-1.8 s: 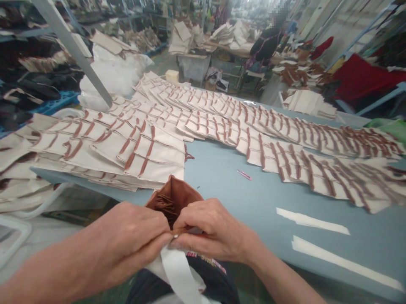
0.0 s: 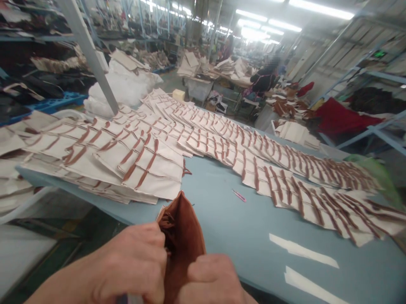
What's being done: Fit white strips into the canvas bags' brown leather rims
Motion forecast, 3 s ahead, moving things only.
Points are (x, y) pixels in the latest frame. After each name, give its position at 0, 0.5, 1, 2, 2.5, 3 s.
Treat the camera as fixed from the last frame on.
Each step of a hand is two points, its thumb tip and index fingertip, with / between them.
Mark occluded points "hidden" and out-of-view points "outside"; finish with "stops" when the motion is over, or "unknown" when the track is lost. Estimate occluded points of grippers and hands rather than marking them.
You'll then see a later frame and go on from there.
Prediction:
canvas bag with brown leather rim: (184, 245) (177, 252) (193, 245) (169, 279) (183, 267) (201, 275)

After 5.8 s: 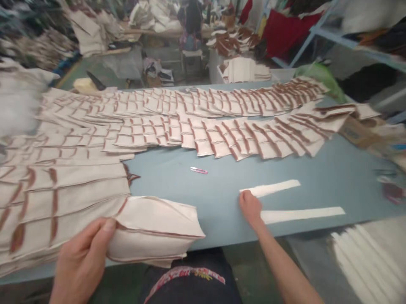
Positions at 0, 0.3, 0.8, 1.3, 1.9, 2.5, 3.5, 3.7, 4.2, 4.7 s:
canvas bag with brown leather rim: hidden (141, 227) (135, 260) (110, 288) outside outside outside outside hidden hidden
right hand: (236, 197)/(241, 195) (239, 196)/(242, 196) (203, 193)/(208, 198) outside/(52, 293) outside outside outside outside outside unknown

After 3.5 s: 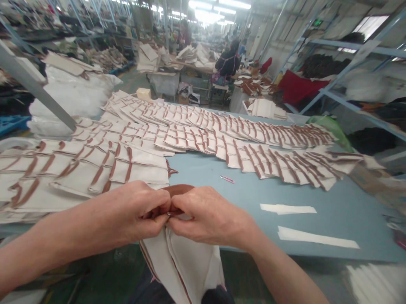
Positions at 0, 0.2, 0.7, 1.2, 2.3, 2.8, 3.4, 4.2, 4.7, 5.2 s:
canvas bag with brown leather rim: (184, 258) (177, 260) (170, 253) (159, 248) (242, 245) (233, 262) (238, 272) (248, 257) (252, 248) (263, 241)
left hand: (153, 215)/(153, 227) (153, 207)/(148, 226) (145, 216)/(159, 220) unknown
right hand: (172, 220)/(181, 224) (169, 219)/(174, 223) (166, 209)/(182, 219) (162, 202)/(171, 224) (244, 188)/(247, 200) (242, 200)/(248, 209) (246, 229)/(245, 226) (238, 224)/(253, 227) (238, 213)/(249, 217) (245, 216)/(252, 222)

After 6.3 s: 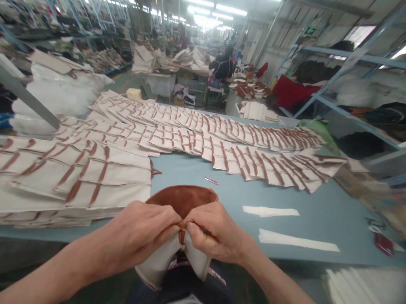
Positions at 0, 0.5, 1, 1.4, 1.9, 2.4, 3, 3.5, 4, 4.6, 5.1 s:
canvas bag with brown leather rim: (178, 241) (165, 251) (182, 223) (175, 237) (159, 234) (167, 230) (169, 244) (174, 244) (169, 226) (186, 224) (174, 240)
left hand: (175, 225)/(166, 242) (176, 222)/(167, 233) (164, 224)/(157, 240) (169, 229)/(165, 245) (163, 205)/(142, 221) (152, 198)/(149, 211) (159, 221)/(154, 231) (172, 216)/(163, 228) (164, 200)/(151, 214) (172, 201)/(160, 213) (184, 202)/(164, 219)
right hand: (191, 225)/(188, 241) (180, 219)/(183, 228) (172, 226)/(180, 235) (171, 221)/(182, 231) (166, 219)/(183, 231) (178, 185)/(179, 197) (182, 191)/(184, 203) (191, 195)/(193, 208) (185, 182)/(186, 193) (201, 186)/(201, 196) (186, 192)/(185, 202)

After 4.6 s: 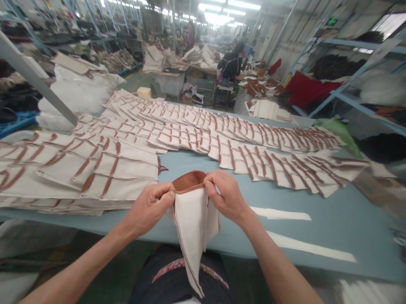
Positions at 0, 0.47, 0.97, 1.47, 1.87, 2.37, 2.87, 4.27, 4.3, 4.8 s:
canvas bag with brown leather rim: (192, 220) (182, 230) (176, 217) (175, 208) (181, 201) (200, 190) (210, 194) (247, 199) stops
white strip: (287, 215) (287, 215) (287, 215) (287, 215) (287, 215) (287, 215) (287, 215) (286, 213) (287, 213) (299, 216)
left hand: (178, 195)/(167, 206) (190, 197)/(170, 212) (172, 189)/(159, 208) (169, 184)/(172, 208) (183, 196)/(173, 211) unknown
right hand: (207, 182)/(206, 193) (192, 187)/(191, 197) (175, 201)/(184, 203) (176, 199)/(183, 205) (181, 201)/(187, 205) (192, 207)/(201, 205) (245, 213)/(243, 213) (283, 212)/(280, 216) (287, 212)/(284, 216) (323, 207)/(320, 209)

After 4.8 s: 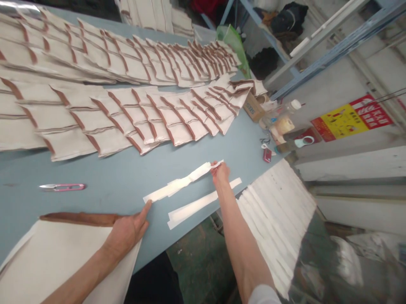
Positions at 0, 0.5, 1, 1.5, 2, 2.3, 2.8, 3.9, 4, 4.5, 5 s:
canvas bag with brown leather rim: (73, 258) (73, 258) (20, 302) hidden hidden hidden hidden hidden hidden hidden hidden
white strip: (204, 169) (202, 174) (199, 182) outside hidden hidden hidden hidden hidden hidden hidden
left hand: (142, 218)/(149, 203) (143, 218)/(149, 203) (138, 221)/(138, 229) outside unknown

